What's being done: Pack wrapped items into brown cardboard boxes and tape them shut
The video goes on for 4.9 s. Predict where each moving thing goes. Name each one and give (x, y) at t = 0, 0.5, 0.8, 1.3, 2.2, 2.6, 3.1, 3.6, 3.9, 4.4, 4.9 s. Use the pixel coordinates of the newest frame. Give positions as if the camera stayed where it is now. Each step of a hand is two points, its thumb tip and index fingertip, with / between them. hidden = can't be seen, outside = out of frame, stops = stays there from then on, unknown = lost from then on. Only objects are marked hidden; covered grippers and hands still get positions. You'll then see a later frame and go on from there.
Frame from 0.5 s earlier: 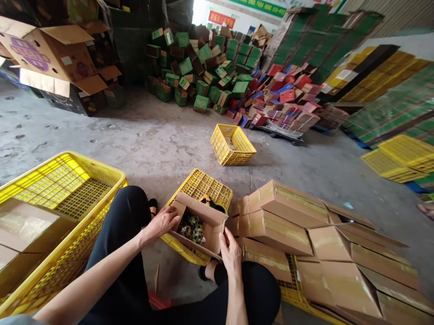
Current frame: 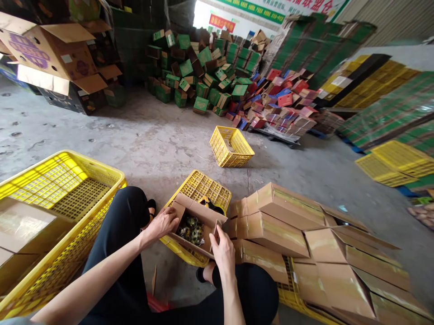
left hand: (175, 220)/(174, 225) (176, 220)/(174, 225) (177, 219)/(174, 225) (178, 220)/(175, 225) (173, 227)/(175, 214) (173, 222)/(175, 213) (172, 221)/(174, 212) (167, 215)/(169, 210) (167, 214)/(169, 209) (167, 214)/(171, 207) (170, 211)/(172, 201)
right hand: (213, 233)/(216, 224) (210, 233)/(213, 224) (209, 233)/(212, 223) (209, 232)/(210, 226) (215, 245)/(216, 233) (215, 250)/(215, 236) (217, 242)/(217, 234) (219, 239)/(219, 233) (219, 237)/(221, 232) (218, 237)/(223, 228) (218, 237)/(224, 219)

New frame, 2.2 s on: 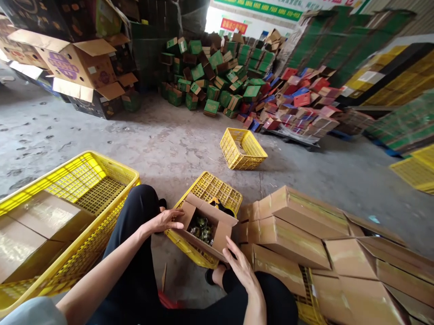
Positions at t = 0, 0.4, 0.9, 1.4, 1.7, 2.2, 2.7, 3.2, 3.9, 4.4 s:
left hand: (183, 226)/(185, 214) (184, 221)/(185, 213) (183, 220)/(184, 212) (178, 214)/(179, 210) (178, 214)/(179, 209) (178, 214)/(181, 207) (181, 211)/(183, 201) (184, 195)/(185, 194) (185, 203)/(186, 202) (184, 204)/(186, 208)
right hand: (225, 248)/(226, 235) (225, 252)/(226, 238) (227, 245)/(227, 237) (230, 242)/(230, 236) (230, 240)/(231, 235) (228, 240)/(233, 231) (229, 240)/(235, 223) (229, 239)/(234, 225) (229, 240)/(230, 227) (226, 235)/(230, 228)

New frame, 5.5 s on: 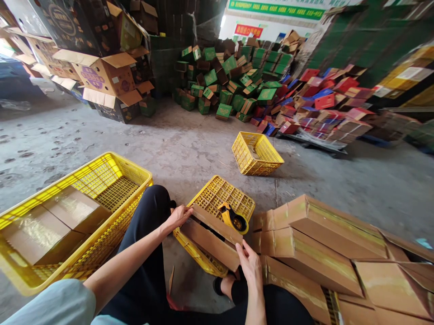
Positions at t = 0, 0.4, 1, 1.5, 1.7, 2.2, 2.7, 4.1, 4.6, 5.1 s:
left hand: (192, 209)/(188, 218) (192, 210)/(191, 218) (192, 209)/(190, 219) (191, 211)/(193, 215) (191, 212)/(194, 213) (191, 217)/(192, 217) (190, 217)/(191, 211) unknown
right hand: (238, 243)/(241, 241) (237, 242)/(240, 240) (237, 243)/(237, 239) (238, 237)/(235, 243) (238, 235)/(235, 247) (238, 237)/(235, 247) (238, 237)/(235, 245) (239, 248)/(240, 240) (241, 253)/(239, 245) (238, 249)/(239, 248)

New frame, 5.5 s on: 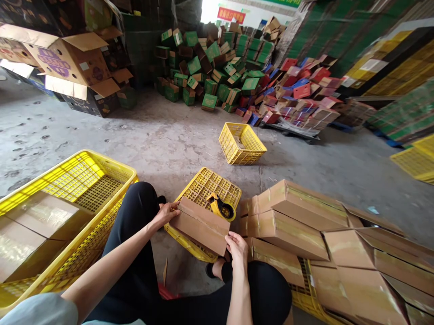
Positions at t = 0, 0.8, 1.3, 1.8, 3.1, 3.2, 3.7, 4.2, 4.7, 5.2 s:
left hand: (180, 212)/(183, 203) (180, 211)/(185, 211) (180, 215)/(184, 215) (180, 216)/(185, 211) (197, 237)/(202, 223) (201, 240)/(203, 224) (201, 241)/(203, 224) (189, 222)/(189, 206) (192, 231)/(192, 216) (195, 234)/(193, 215)

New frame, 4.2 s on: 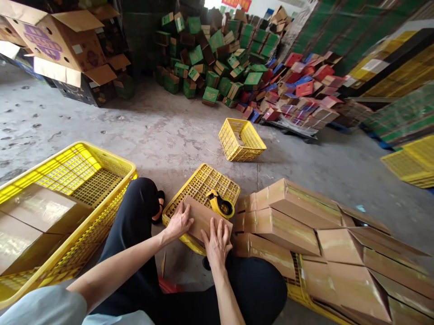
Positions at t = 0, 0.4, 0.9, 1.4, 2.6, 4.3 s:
yellow tape dispenser: (220, 205) (220, 205) (218, 202) (219, 200) (206, 213) (204, 213)
left hand: (190, 218)/(190, 203) (193, 227)/(193, 212) (196, 230)/(194, 212) (198, 231)/(195, 210) (192, 219)/(193, 208) unknown
right hand: (205, 230)/(212, 219) (205, 230)/(213, 219) (220, 206)/(224, 204) (216, 198)/(220, 196) (204, 204)/(208, 215) (199, 205)/(204, 213)

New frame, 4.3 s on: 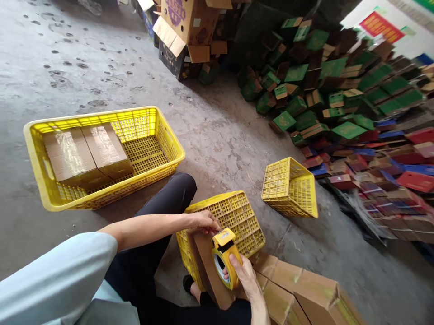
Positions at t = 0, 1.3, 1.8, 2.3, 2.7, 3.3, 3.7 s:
yellow tape dispenser: (226, 258) (220, 249) (220, 250) (222, 259) (225, 265) (222, 256) (221, 255)
right hand: (230, 253)/(226, 258) (220, 239)/(221, 250) (218, 241)/(220, 250) (222, 248)/(223, 259) (223, 254)/(223, 264) (219, 243)/(221, 258) (220, 243)/(221, 257)

